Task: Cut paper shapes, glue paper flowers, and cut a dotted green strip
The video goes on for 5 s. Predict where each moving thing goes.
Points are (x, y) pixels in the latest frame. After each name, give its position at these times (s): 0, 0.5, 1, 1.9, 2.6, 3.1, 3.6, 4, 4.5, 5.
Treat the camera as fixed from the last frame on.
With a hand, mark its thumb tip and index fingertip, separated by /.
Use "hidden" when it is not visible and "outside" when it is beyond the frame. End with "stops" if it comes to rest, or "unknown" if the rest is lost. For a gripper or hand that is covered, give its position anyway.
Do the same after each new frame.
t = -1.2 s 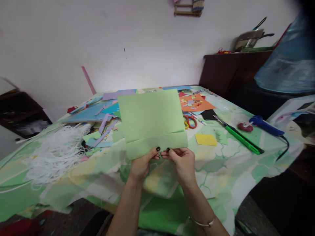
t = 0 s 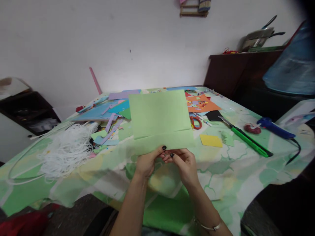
large light green paper sheet: (161, 122) (169, 122) (178, 119) (169, 121) (158, 138) stops
green utility knife: (247, 138) (247, 138) (247, 138) (247, 138) (247, 138) (240, 133) (239, 133) (205, 140) (203, 144) (203, 144)
left hand: (167, 147)/(162, 149) (165, 150)/(163, 152) (160, 148)/(158, 146) (150, 154)/(142, 143) (137, 156)/(130, 149) (157, 155)/(158, 147) (154, 156)/(157, 147) (152, 156)/(155, 151) (163, 145)/(173, 145) (165, 144)/(177, 142)
right hand: (170, 152)/(168, 153) (172, 149)/(170, 158) (179, 147)/(177, 155) (175, 146)/(174, 154) (173, 142)/(174, 151) (242, 136)/(249, 134) (248, 141)/(245, 135) (224, 145)/(209, 138) (218, 145)/(204, 139) (222, 143)/(205, 140)

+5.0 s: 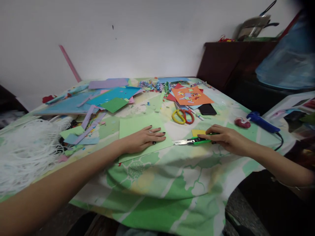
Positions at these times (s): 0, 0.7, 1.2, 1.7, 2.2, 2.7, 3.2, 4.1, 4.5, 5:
large light green paper sheet: (144, 134) (144, 135) (144, 135) (144, 135) (145, 135) (144, 133) (143, 133) (144, 138) (144, 141) (124, 151)
wide light green paper strip: hidden hidden hidden hidden hidden hidden hidden hidden (149, 125) (143, 121)
green utility knife: (195, 141) (195, 143) (186, 143) (174, 148) (166, 152) (159, 154) (151, 156) (230, 140) (242, 130) (243, 133)
left hand: (154, 142)/(167, 139) (154, 141)/(167, 140) (154, 141)/(167, 139) (155, 141)/(167, 140) (155, 142)/(167, 140) (156, 142)/(166, 139) (156, 143)/(167, 140) (151, 130)/(159, 125) (144, 137)/(144, 122) (129, 125)/(128, 127)
right hand: (214, 139)/(197, 136) (214, 141)/(197, 138) (202, 142)/(184, 139) (195, 145)/(176, 143) (189, 151)/(168, 147) (181, 154)/(161, 149) (171, 156)/(153, 151) (241, 149)/(235, 130) (250, 134)/(253, 121) (162, 121)/(162, 114)

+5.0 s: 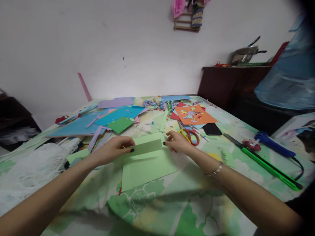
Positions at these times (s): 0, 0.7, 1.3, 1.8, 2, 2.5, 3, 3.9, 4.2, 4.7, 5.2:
wide light green paper strip: (148, 144) (151, 159) (162, 157) (162, 156) (162, 158) (159, 156) (156, 144) (160, 155) (162, 159) (161, 156) (166, 150)
left hand: (135, 150)/(133, 151) (140, 150)/(137, 156) (157, 135)/(159, 137) (163, 144)/(162, 148) (160, 141)/(162, 142) (164, 150)/(168, 153) (166, 159)/(163, 165) (148, 143)/(153, 133) (152, 145)/(155, 136) (150, 133)/(150, 131) (150, 137)/(150, 135)
right hand: (167, 143)/(166, 135) (151, 141)/(153, 141) (164, 134)/(165, 133) (162, 135)/(159, 136) (170, 126)/(168, 129) (160, 140)/(160, 144) (158, 141)/(153, 143) (171, 149)/(175, 152) (161, 157)/(167, 145) (164, 146)/(163, 145) (168, 142)/(167, 140)

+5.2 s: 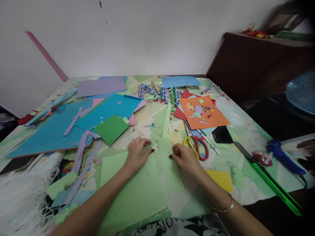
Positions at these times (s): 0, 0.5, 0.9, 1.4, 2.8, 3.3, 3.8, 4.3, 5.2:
wide light green paper strip: (170, 167) (168, 138) (169, 138) (168, 132) (163, 151) (160, 153) (158, 153) stops
left hand: (151, 148)/(151, 145) (164, 120)/(163, 124) (172, 117)/(169, 121) (167, 116)/(164, 126) (153, 156)/(156, 155) (152, 159)/(153, 159) (146, 154)/(146, 158) (143, 155)/(141, 158) (144, 157)/(148, 160)
right hand: (173, 156)/(172, 154) (171, 130)/(174, 132) (176, 133)/(171, 132) (175, 127)/(177, 129) (178, 153)/(172, 153) (172, 154)/(169, 158) (174, 153)/(171, 154) (174, 152)/(173, 154) (173, 153)/(170, 159)

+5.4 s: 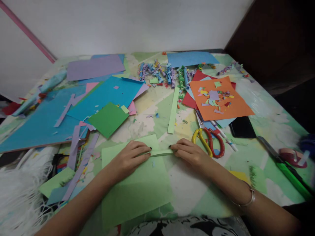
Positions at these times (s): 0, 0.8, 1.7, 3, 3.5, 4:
wide light green paper strip: (160, 151) (180, 139) (175, 156) (175, 161) (174, 160) (176, 162)
left hand: (145, 158)/(153, 158) (173, 155)/(171, 157) (153, 134)/(150, 136) (164, 141)/(161, 133) stops
right hand: (180, 153)/(175, 161) (192, 151)/(186, 129) (181, 155)/(171, 143) (180, 192)/(174, 176) (181, 195)/(176, 176) (206, 178)/(196, 165)

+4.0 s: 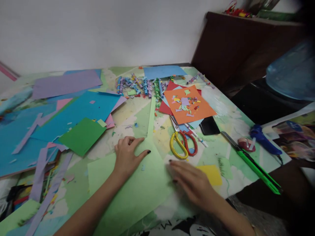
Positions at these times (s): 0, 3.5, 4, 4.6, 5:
wide light green paper strip: (157, 167) (151, 157) (153, 158) (158, 163) (157, 166)
paper stack with orange top sheet and scraps: (188, 104) (180, 80) stops
white pen: hidden (185, 100) (182, 98) (187, 109) (171, 137)
right hand: (180, 176)/(171, 166) (194, 76)/(196, 76) (184, 101)/(184, 99) (185, 117)/(182, 119) (167, 149)/(162, 149)

